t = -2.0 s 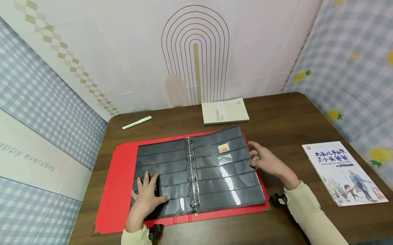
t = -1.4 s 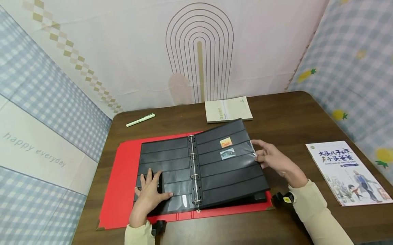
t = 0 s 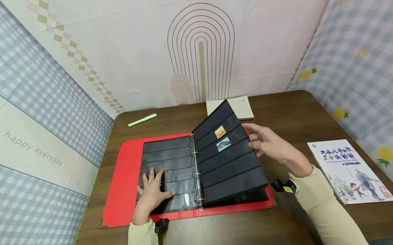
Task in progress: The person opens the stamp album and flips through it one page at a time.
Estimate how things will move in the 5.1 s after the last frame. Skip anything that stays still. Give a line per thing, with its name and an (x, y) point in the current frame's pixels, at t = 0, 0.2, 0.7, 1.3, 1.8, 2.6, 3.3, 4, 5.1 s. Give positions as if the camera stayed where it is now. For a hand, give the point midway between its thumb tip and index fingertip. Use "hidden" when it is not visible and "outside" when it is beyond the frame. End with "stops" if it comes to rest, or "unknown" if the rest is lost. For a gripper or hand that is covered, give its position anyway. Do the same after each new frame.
black album page with orange and grey stamps: (225, 154) (223, 154) (218, 152) (211, 152) (204, 153) (194, 154) (187, 156) (177, 159) (167, 167)
right hand: (246, 134) (243, 133) (235, 129) (220, 129) (208, 129) (197, 130) (202, 131) (217, 130) (233, 136)

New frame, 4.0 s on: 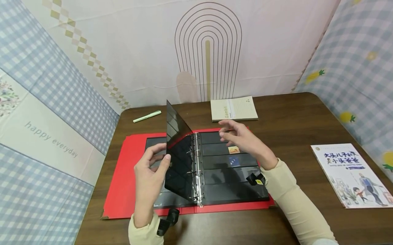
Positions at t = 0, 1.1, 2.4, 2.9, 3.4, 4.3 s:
black album page with orange and grey stamps: (180, 155) (170, 163) (168, 170) stops
left hand: (170, 150) (147, 161) (141, 174) (145, 177) (153, 180) (160, 177)
right hand: (221, 129) (236, 135) (238, 145) (238, 147) (238, 146) (239, 142)

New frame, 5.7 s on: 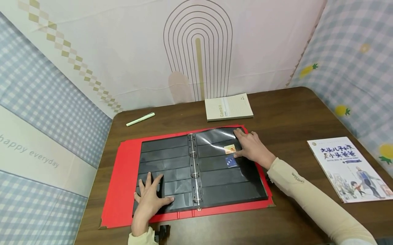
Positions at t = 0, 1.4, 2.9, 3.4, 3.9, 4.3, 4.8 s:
black album page with orange and dark blue stamps: (227, 165) (227, 164) (226, 158) (225, 156) (220, 154) (217, 152) (214, 152)
right hand: (235, 143) (249, 145) (247, 136) (242, 132) (235, 128) (228, 124) (220, 123)

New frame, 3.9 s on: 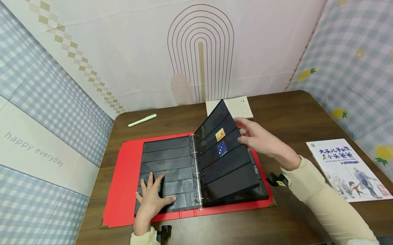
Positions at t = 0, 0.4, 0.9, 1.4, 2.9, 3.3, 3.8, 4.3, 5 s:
black album page with orange and dark blue stamps: (222, 153) (219, 151) (216, 151) (210, 151) (190, 153) (182, 154) (175, 159) (170, 163) (165, 167)
right hand: (237, 128) (230, 124) (223, 123) (215, 123) (192, 135) (196, 139) (206, 137) (215, 134) (230, 133)

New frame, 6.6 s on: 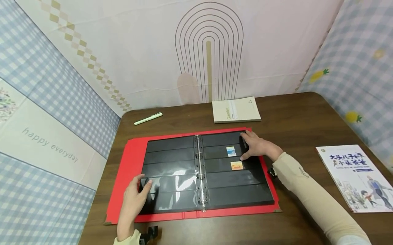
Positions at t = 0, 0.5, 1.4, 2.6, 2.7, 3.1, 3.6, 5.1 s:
left hand: (149, 177) (150, 177) (173, 178) (182, 179) stops
right hand: (241, 145) (242, 146) (241, 146) (241, 146) (241, 146) (242, 146) (252, 144) (258, 142)

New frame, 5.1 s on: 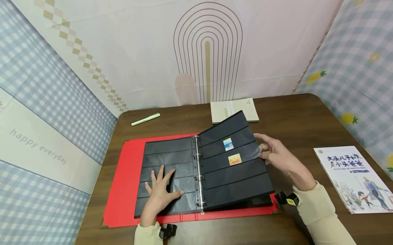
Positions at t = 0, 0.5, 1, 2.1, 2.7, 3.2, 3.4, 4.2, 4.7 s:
black album page with light blue and orange stamps: (233, 163) (232, 159) (229, 156) (219, 155) (213, 155) (207, 154) (204, 154) (195, 158) (188, 160)
right hand: (257, 143) (253, 139) (248, 133) (229, 128) (221, 127) (210, 132) (206, 134) (198, 148) (195, 161)

